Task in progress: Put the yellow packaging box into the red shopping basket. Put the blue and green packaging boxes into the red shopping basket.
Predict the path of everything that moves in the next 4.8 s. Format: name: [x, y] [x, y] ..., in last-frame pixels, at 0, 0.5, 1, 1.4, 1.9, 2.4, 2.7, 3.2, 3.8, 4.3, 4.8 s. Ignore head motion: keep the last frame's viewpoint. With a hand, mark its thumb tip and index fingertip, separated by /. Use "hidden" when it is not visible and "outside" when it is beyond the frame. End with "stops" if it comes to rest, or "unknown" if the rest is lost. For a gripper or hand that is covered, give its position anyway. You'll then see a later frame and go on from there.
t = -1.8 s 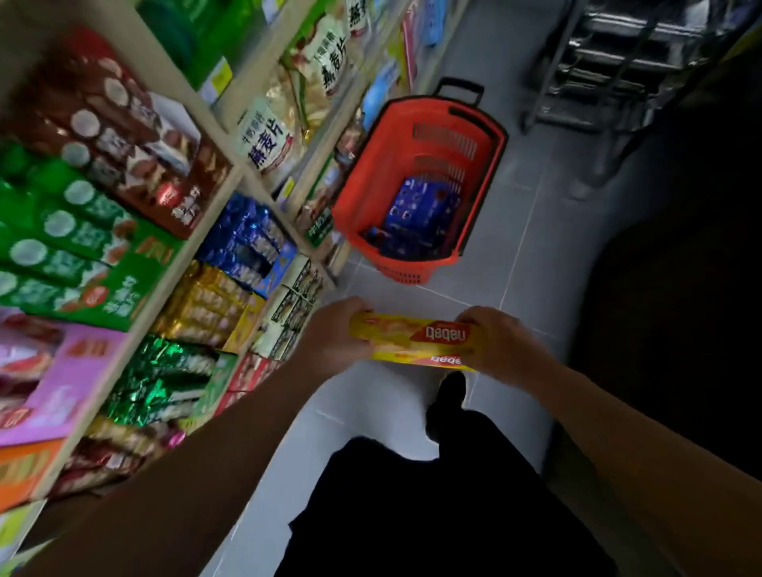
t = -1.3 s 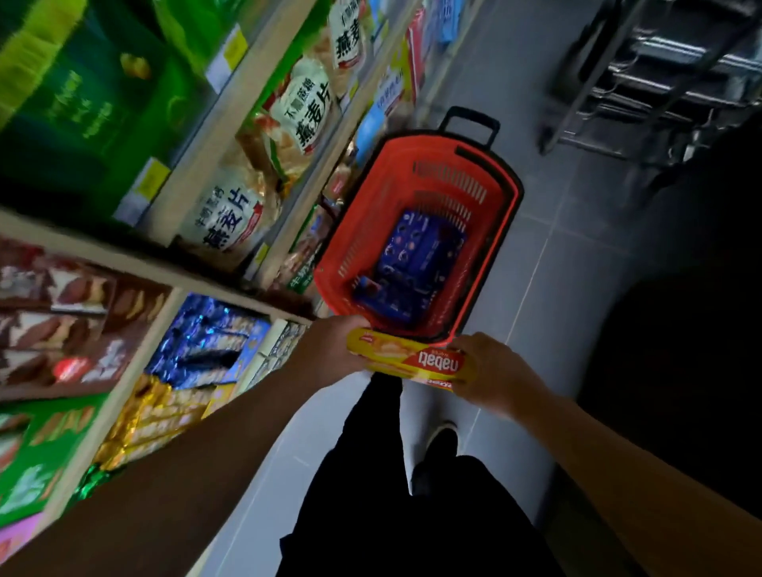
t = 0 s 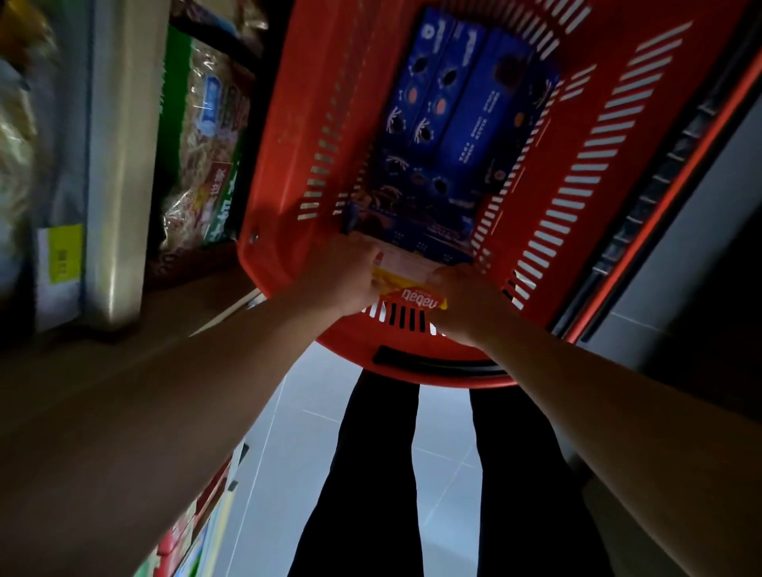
yellow Nabati wafer box: [408, 281] [401, 306] [401, 306] [401, 306] hidden hidden hidden hidden hidden hidden hidden
left hand: [382, 282]/[379, 255] [390, 336]/[382, 298] outside outside outside outside outside outside outside outside outside
right hand: [437, 309]/[432, 275] [492, 383]/[499, 312] outside outside outside outside outside outside outside outside outside

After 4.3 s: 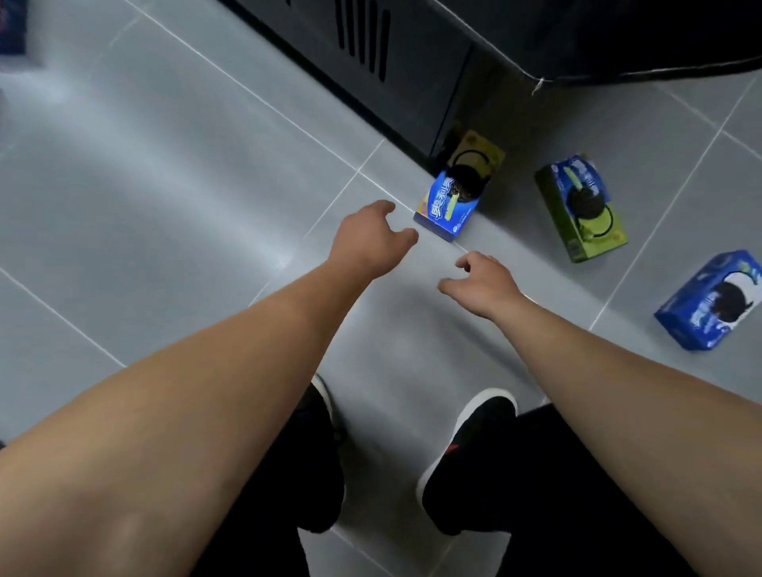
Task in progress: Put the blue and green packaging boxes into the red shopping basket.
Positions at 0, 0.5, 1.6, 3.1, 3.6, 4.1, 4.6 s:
blue and green Oreo box: [460, 186] [465, 180] [433, 350] hidden hidden hidden hidden
left hand: [412, 226]/[390, 201] [431, 218]/[426, 213] [444, 408]/[393, 375] unknown
right hand: [440, 282]/[456, 264] [442, 224]/[449, 220] [462, 427]/[482, 409] unknown

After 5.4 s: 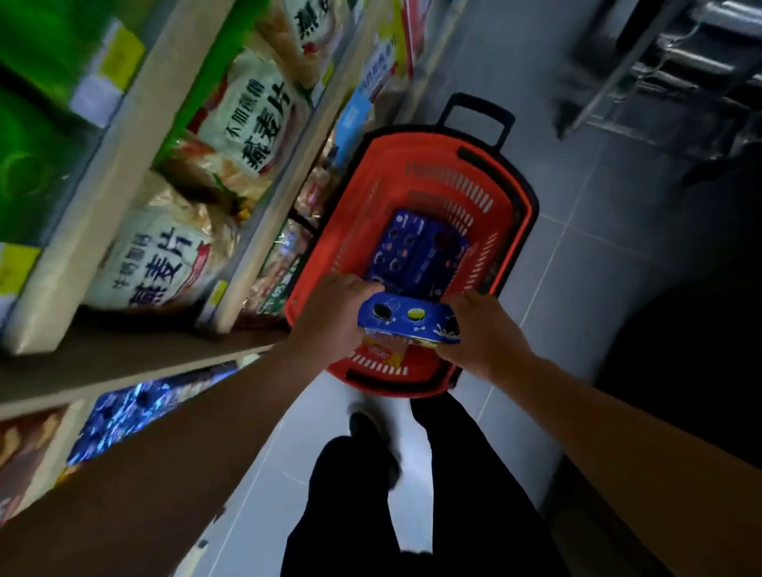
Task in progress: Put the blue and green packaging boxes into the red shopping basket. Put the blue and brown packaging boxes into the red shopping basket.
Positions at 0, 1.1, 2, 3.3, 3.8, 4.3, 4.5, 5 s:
blue and green Oreo box: [408, 319] [393, 297] [380, 296] [380, 296] hidden hidden hidden hidden
left hand: [364, 323]/[378, 293] [370, 291]/[379, 284] [371, 316]/[372, 301] outside outside outside outside outside
right hand: [436, 344]/[443, 300] [407, 316]/[411, 296] [390, 328]/[406, 309] outside outside outside outside outside

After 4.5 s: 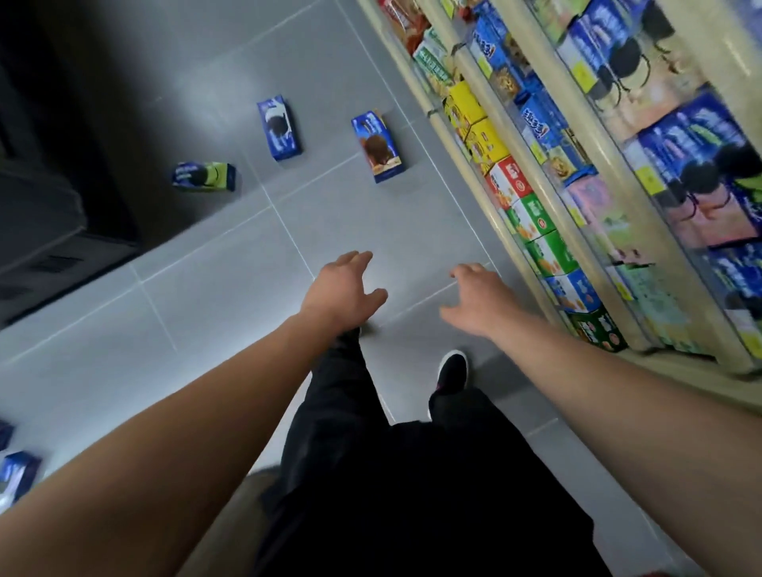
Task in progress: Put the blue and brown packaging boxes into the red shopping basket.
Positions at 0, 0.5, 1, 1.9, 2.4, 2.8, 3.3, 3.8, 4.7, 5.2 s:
blue and brown Oreo box: [377, 146] [377, 146] [377, 146] [379, 151] [374, 156] [353, 131] [319, 70] [309, 92] [359, 421] outside
left hand: [381, 289]/[366, 251] [324, 134]/[323, 106] [322, 102]/[326, 86] [363, 125]/[361, 106] [360, 130]/[355, 123] [328, 88]/[322, 82] outside outside [323, 359]/[414, 349] [544, 565]/outside
right hand: [442, 308]/[453, 275] [362, 175]/[385, 165] [334, 131]/[356, 135] [380, 161]/[388, 175] [375, 152]/[386, 164] [357, 125]/[373, 140] [308, 67]/[315, 81] [275, 94]/[280, 122] [306, 489]/[350, 535] outside

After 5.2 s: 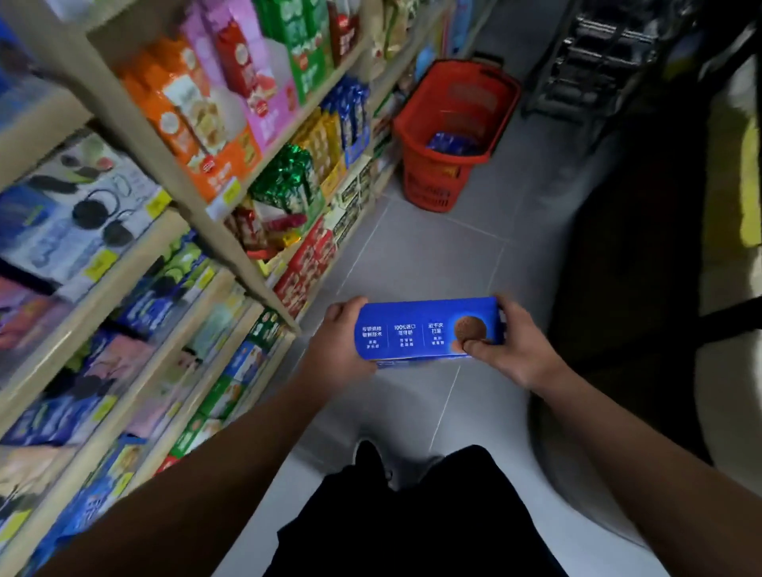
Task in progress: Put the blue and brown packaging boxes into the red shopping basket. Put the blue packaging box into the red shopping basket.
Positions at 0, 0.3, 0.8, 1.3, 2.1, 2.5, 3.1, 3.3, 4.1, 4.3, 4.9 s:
blue and brown Oreo box: [427, 330] [446, 249] [474, 152] [471, 70] [473, 75] [460, 116] [447, 149] [449, 143] [450, 122] stops
left hand: [378, 358]/[369, 308] [410, 264]/[413, 219] [449, 166]/[442, 137] [455, 69]/[447, 63] [459, 78]/[458, 64] [446, 118]/[446, 107] [436, 150]/[442, 137] [442, 143]/[443, 131] [482, 49]/[460, 56] [495, 42]/[472, 53] [483, 112]/[449, 121]
right hand: [455, 347]/[477, 310] [476, 291]/[485, 227] [506, 168]/[501, 135] [498, 78]/[498, 60] [492, 77]/[493, 66] [473, 119]/[476, 109] [454, 156]/[460, 145] [456, 149]/[461, 139] [491, 57]/[482, 45] [503, 56]/[487, 43] [488, 96]/[451, 95]

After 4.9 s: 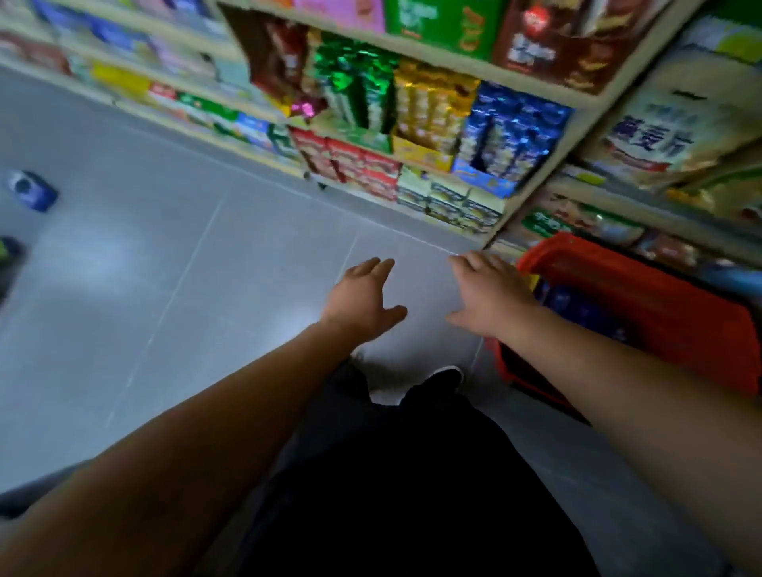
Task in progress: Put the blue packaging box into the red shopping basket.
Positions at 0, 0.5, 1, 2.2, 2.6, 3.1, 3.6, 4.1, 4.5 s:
blue and white Oreo box: [32, 190] [32, 190] [32, 190] [32, 190] [32, 190] [32, 190] [26, 205] [12, 208] [18, 206]
left hand: [405, 307]/[388, 255] [146, 318]/[114, 295] outside outside outside outside [20, 212]/[24, 218] [5, 208]/[8, 220] outside
right hand: [445, 316]/[450, 255] [188, 296]/[174, 253] [39, 248]/[19, 226] outside outside outside [25, 203]/[27, 202] [16, 198]/[21, 192] [7, 186]/outside

